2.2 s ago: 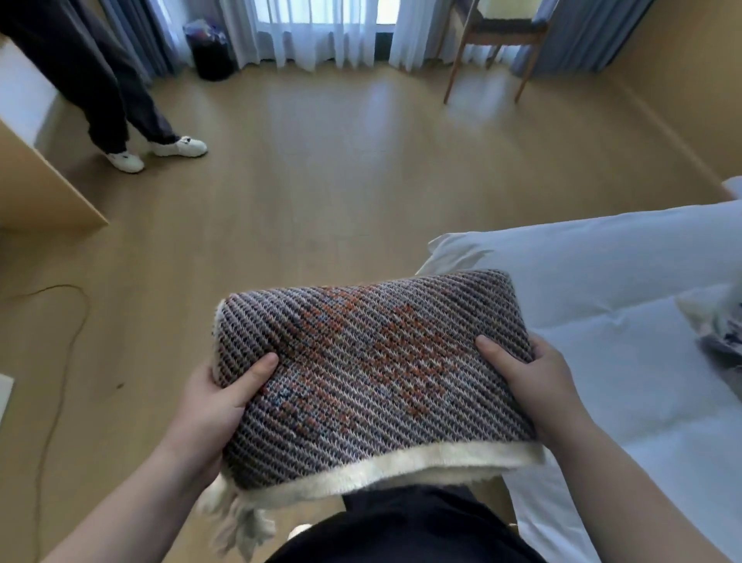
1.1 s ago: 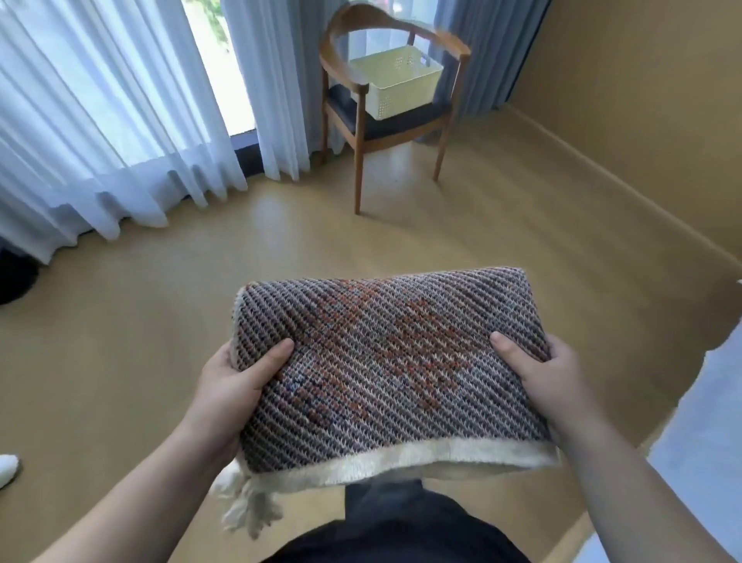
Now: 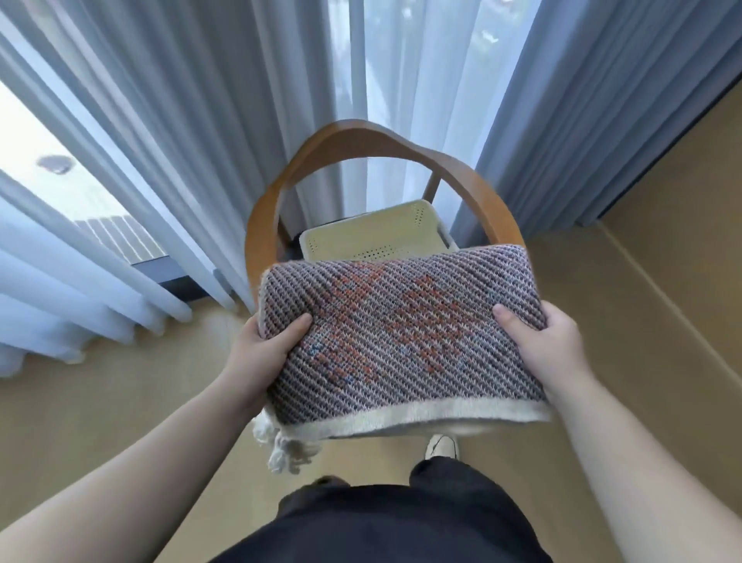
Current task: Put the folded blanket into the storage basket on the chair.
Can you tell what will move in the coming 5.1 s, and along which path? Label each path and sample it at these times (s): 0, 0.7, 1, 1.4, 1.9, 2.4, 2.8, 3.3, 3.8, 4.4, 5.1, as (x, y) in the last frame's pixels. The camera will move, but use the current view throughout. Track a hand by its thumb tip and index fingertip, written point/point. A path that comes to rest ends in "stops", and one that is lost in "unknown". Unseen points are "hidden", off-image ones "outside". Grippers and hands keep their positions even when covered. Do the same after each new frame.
brown knit blanket with rust diamond motif: (401, 339) (381, 225) (383, 232) (382, 233) (378, 231) (379, 240) (377, 238) (374, 225) (374, 226) (374, 229) (377, 241)
left hand: (309, 316)/(295, 306) (331, 248)/(318, 254) (335, 263)/(323, 270) (340, 265)/(321, 272) (362, 276)/(329, 278) (335, 279)/(325, 277) (331, 272)/(333, 268) (347, 259)/(333, 282) (322, 264)/(339, 267) (321, 277)/(337, 268) (357, 279)/(349, 273)
right hand: (494, 309)/(502, 310) (428, 215)/(429, 216) (424, 232)/(426, 235) (424, 248)/(426, 225) (383, 273)/(376, 250) (355, 302)/(343, 273) (365, 313)/(347, 274) (363, 285)/(349, 259) (354, 277)/(340, 272) (348, 279)/(345, 278) (356, 299)/(342, 297)

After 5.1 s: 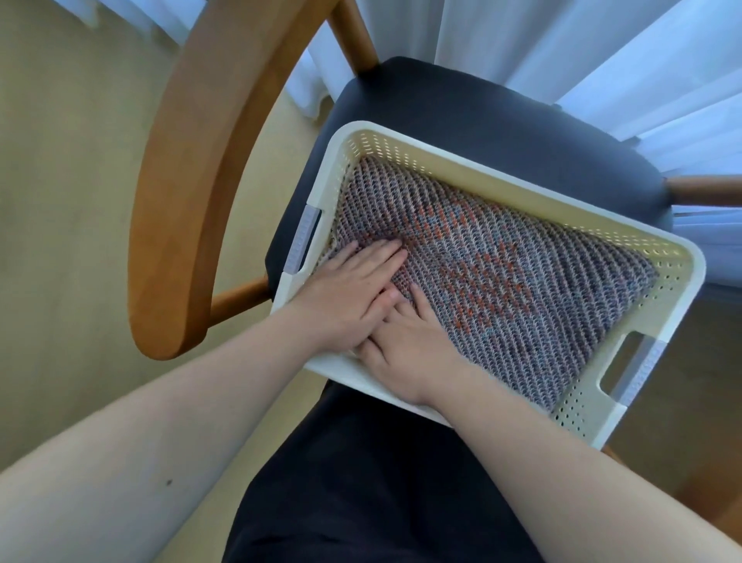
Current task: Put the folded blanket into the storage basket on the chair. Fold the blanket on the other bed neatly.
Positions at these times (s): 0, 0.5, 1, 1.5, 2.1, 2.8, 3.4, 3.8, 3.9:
left hand: (395, 285)/(402, 244) (435, 263)/(457, 200) (433, 321)/(441, 226) (447, 329)/(444, 207) outside outside outside outside outside
right hand: (355, 330)/(352, 284) (404, 331)/(450, 245) (498, 283)/(577, 243) (435, 310)/(480, 236) outside outside outside outside outside

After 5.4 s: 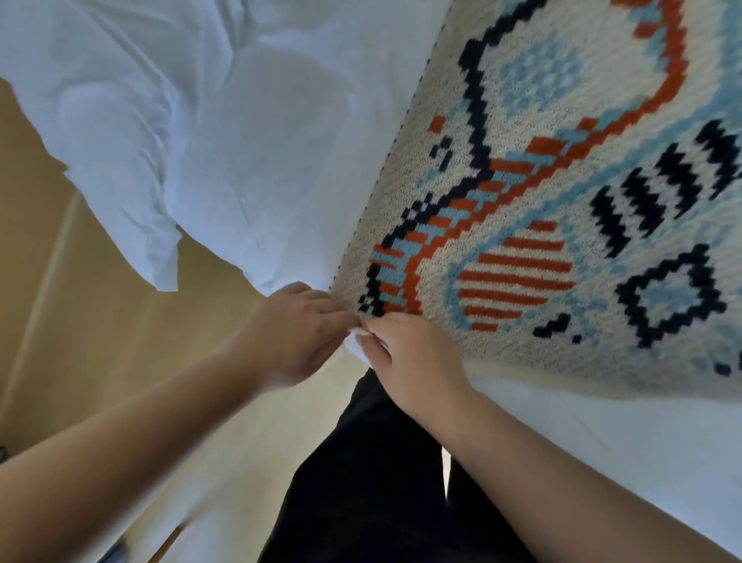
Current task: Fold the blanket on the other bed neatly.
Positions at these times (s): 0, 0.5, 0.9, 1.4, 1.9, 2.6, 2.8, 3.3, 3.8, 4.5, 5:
geometric patterned blanket with tassels: (626, 186) outside outside outside (717, 109) (609, 188) (624, 95) (641, 101) (559, 137) (502, 238) (495, 230)
left hand: (347, 331)/(357, 327) outside outside (509, 62)/(549, 24) (380, 196)/(419, 179) (348, 220)/(360, 191) (344, 131)/(366, 95) outside (409, 4)/outside (289, 309)/(279, 306) (299, 119)/(309, 99)
right hand: (357, 330)/(357, 337) outside/(576, 8) outside (509, 101)/(544, 54) (393, 228)/(413, 198) (361, 267)/(371, 257) (388, 149)/(392, 146) outside outside (331, 273)/(349, 208) (311, 139)/(310, 142)

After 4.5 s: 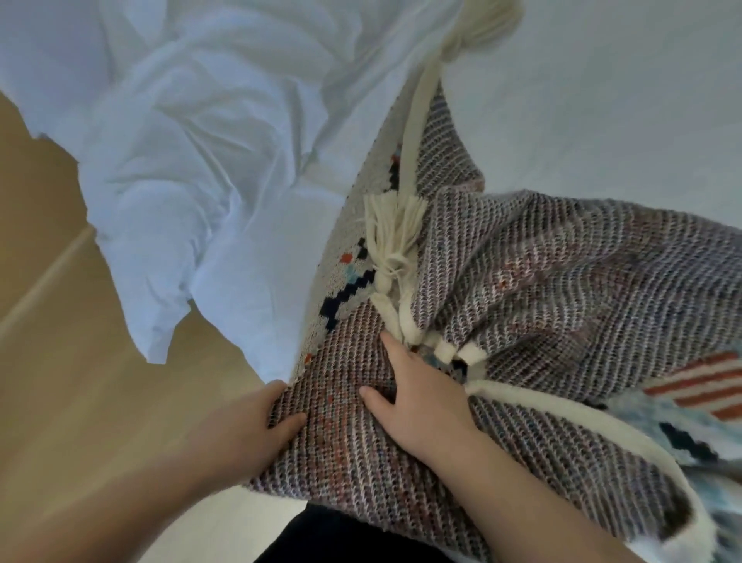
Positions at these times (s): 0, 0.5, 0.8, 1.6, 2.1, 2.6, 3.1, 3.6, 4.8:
geometric patterned blanket with tassels: (510, 360) (461, 321) (445, 245) (435, 227) (433, 224) (431, 195) (427, 184) (428, 216) (452, 203)
left hand: (308, 406)/(294, 401) (355, 241)/(361, 225) (360, 182)/(362, 139) (418, 49)/(421, 42) (437, 55)/(436, 46) (440, 45)/(441, 27) (436, 26)/outside (390, 126)/(389, 107) (329, 231)/(329, 239)
right hand: (359, 376)/(380, 316) (357, 255)/(354, 256) (376, 149)/(369, 151) (439, 38)/(437, 58) (439, 52)/(440, 73) (444, 29)/(442, 40) (432, 1)/(449, 3) (416, 6)/(430, 4) (321, 202)/(319, 190)

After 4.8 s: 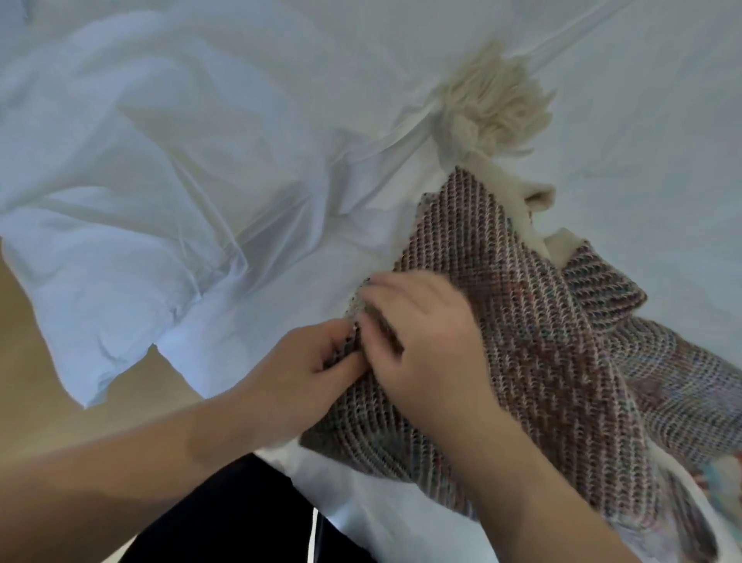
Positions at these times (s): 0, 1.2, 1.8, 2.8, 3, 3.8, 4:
geometric patterned blanket with tassels: (545, 371) (540, 441) (618, 494) outside (715, 551) (596, 453) (654, 482)
left hand: (375, 347)/(375, 359) (317, 473)/(321, 490) (725, 559)/(708, 521) outside outside (627, 439)/(628, 447) outside
right hand: (370, 311)/(364, 288) (389, 443)/(386, 413) outside outside outside (694, 500)/(726, 458) outside

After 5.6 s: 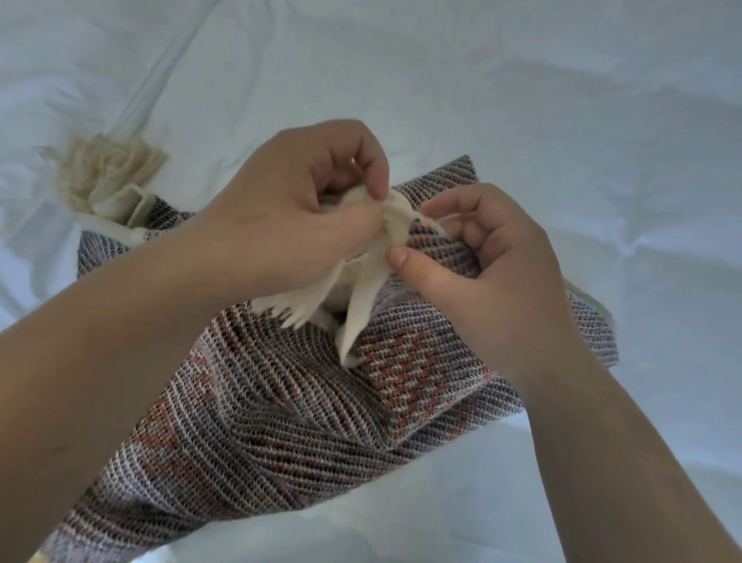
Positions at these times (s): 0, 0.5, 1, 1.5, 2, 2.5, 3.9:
geometric patterned blanket with tassels: (325, 360) (370, 397) (407, 427) (437, 452) (479, 463) (486, 464) (515, 398)

